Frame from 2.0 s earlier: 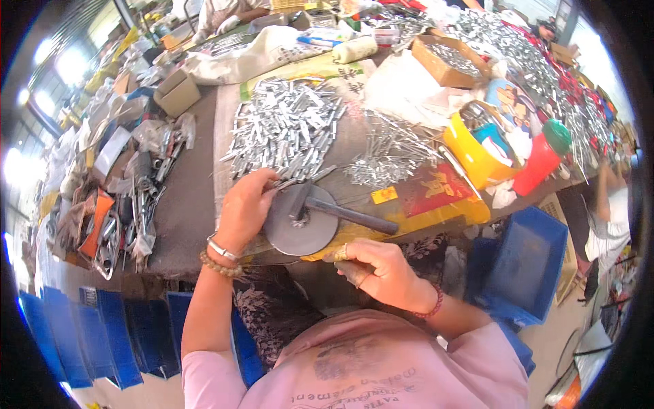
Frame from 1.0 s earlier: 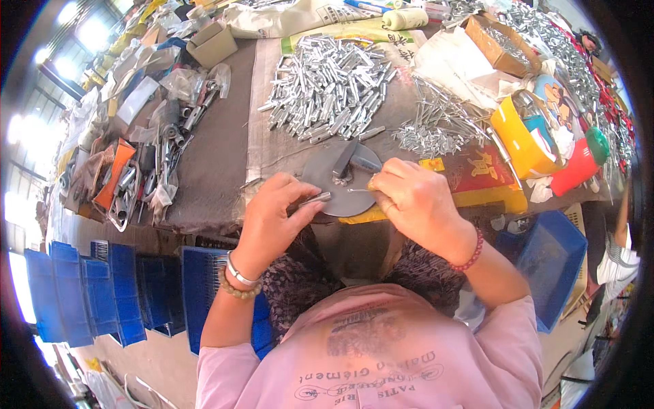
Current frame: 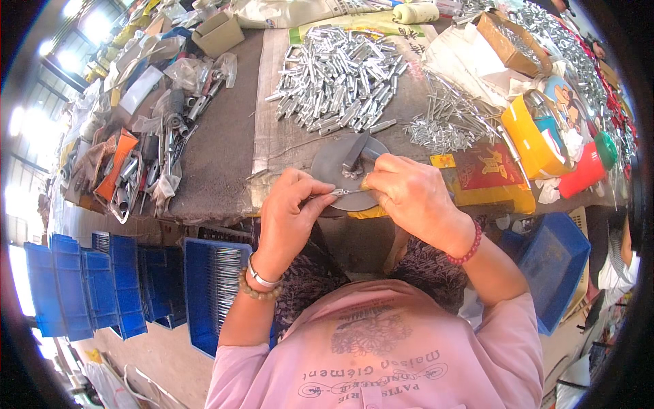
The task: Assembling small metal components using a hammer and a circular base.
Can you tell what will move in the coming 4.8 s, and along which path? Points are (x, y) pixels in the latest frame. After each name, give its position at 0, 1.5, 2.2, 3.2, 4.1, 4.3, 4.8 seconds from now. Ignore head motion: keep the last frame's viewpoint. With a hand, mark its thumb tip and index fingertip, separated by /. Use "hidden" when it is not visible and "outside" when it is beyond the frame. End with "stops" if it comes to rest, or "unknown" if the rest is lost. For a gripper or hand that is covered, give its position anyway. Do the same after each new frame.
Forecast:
left hand: (328, 200)/(327, 189) (331, 202)/(327, 196) (331, 201)/(328, 194) (318, 198)/(320, 188) (313, 184)/(315, 180) (313, 182)/(314, 175) (311, 197)/(307, 194)
right hand: (378, 188)/(374, 190) (409, 136)/(410, 132) (354, 192)/(343, 181) (324, 198)/(315, 182) (320, 196)/(315, 181) (320, 197)/(313, 181) (330, 203)/(319, 186)

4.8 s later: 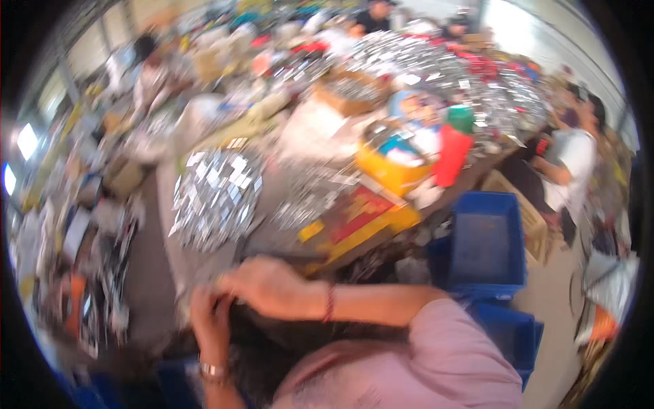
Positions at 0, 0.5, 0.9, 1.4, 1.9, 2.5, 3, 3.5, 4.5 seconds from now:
hammer with dark handle: (271, 251) (260, 250) (247, 254) (245, 270) (256, 257) (255, 239) (255, 239) (255, 239) (259, 268)
left hand: (230, 297)/(225, 295) (239, 291)/(233, 285) (241, 290)/(236, 284) (241, 292)/(236, 285) (241, 291)/(236, 285) (239, 294)/(242, 274) (241, 292)/(241, 274) (239, 293)/(241, 276) (241, 291)/(236, 283)
right hand: (240, 295)/(226, 286) (287, 251)/(270, 238) (286, 265)/(257, 254) (285, 275)/(255, 268) (281, 262)/(253, 247) (278, 259)/(267, 258) (279, 264)/(271, 261) (273, 270)/(267, 269) (295, 273)/(264, 267)

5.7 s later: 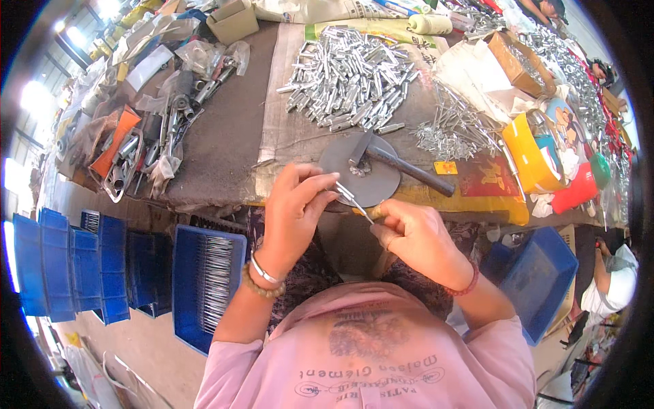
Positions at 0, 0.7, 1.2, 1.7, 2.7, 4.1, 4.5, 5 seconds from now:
silver metal sleeve: (344, 191) (313, 193) (220, 261) hidden hidden hidden hidden hidden
thin metal eye pin: (363, 212) (334, 236) (240, 267) hidden hidden hidden hidden hidden
left hand: (328, 190)/(334, 173) (321, 212)/(296, 181) (221, 256)/(213, 256) (213, 237)/(204, 237) (345, 122)/(361, 104) (367, 126)/(365, 110) (364, 121)/(359, 112) (315, 138)/(310, 128)
right hand: (380, 229)/(384, 217) (366, 241)/(360, 218) (398, 193)/(396, 178) (404, 197)/(398, 183) (346, 198)/(344, 188) (346, 217)/(341, 198) (355, 214)/(352, 197) (363, 211)/(356, 198)

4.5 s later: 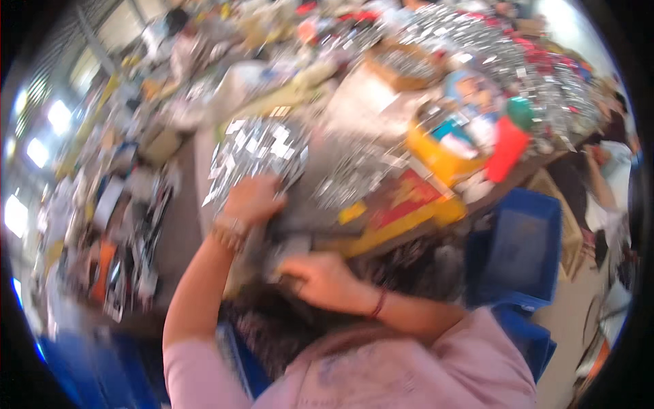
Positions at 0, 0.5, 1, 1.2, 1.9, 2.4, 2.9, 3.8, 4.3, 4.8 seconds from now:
hammer with dark handle: (307, 227) (307, 227) (257, 239) (260, 245) (278, 233) stops
silver metal sleeve: hidden hidden (233, 240) (222, 254) (221, 260) (222, 258) (216, 263) (212, 265) (273, 261) (262, 260)
left hand: (278, 201)/(274, 193) (243, 232)/(239, 224) (233, 247)/(231, 238) (230, 261)/(227, 250) (227, 258)/(220, 251) (231, 258)/(223, 249) (222, 260)/(216, 254) (216, 264)/(216, 252) (269, 271)/(265, 260) (271, 279)/(270, 262)
right hand: (289, 282)/(281, 270) (291, 279)/(281, 271) (270, 228)/(258, 226) (284, 240)/(279, 237) (306, 178)/(295, 171) (309, 183)/(299, 180) (341, 189)/(335, 185) (396, 170)/(383, 163) (313, 248)/(308, 246) (317, 255)/(311, 251)

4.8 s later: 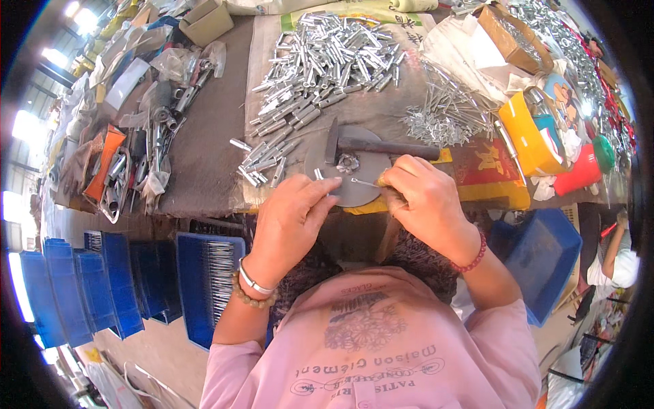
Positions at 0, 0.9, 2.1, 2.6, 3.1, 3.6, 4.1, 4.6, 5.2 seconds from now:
hammer with dark handle: (376, 147) (376, 147) (376, 147) (376, 147) (376, 147) (376, 147) (376, 147) (362, 145) (372, 169)
silver metal sleeve: (320, 177) (331, 189) (336, 189) stops
right hand: (390, 190)/(388, 184) (383, 189)/(381, 187) (407, 120)/(407, 115) (355, 185)/(353, 177) (350, 184)/(350, 177) (350, 183)/(351, 175) (351, 184)/(350, 176) (396, 158)/(381, 138) (399, 193)/(377, 168)

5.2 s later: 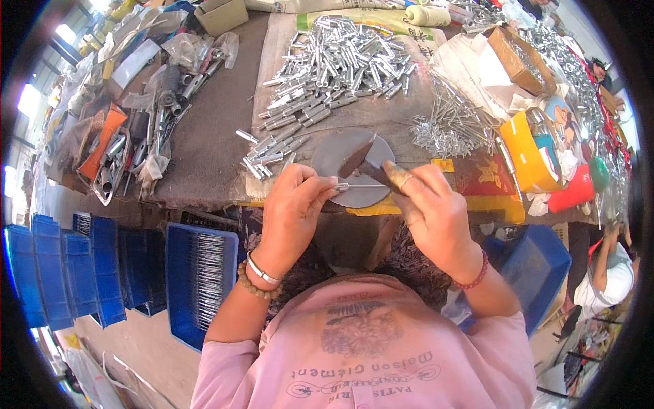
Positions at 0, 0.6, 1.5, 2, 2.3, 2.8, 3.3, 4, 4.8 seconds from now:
hammer with dark handle: (380, 171) (386, 156) stops
silver metal sleeve: (340, 186) (341, 195) (220, 230) hidden hidden hidden hidden hidden hidden
thin metal eye pin: (368, 186) (360, 217) (249, 251) hidden hidden hidden hidden hidden hidden
silver metal sleeve: hidden hidden hidden hidden hidden hidden (292, 167) (331, 184) (337, 186)
left hand: (330, 193)/(331, 180) (326, 198)/(330, 182) (228, 238)/(216, 229) (204, 241)/(196, 244) (204, 242)/(193, 243) (243, 184)/(235, 168) (296, 168)/(286, 139) (327, 189)/(325, 179) (326, 193)/(328, 181)
right hand: (403, 198)/(384, 171) (370, 236)/(377, 223) (388, 194)/(383, 179) (391, 190)/(386, 179) (390, 196)/(384, 187) (370, 213)/(360, 199) (449, 135)/(444, 128) (447, 139)/(443, 133) (386, 194)/(386, 195)

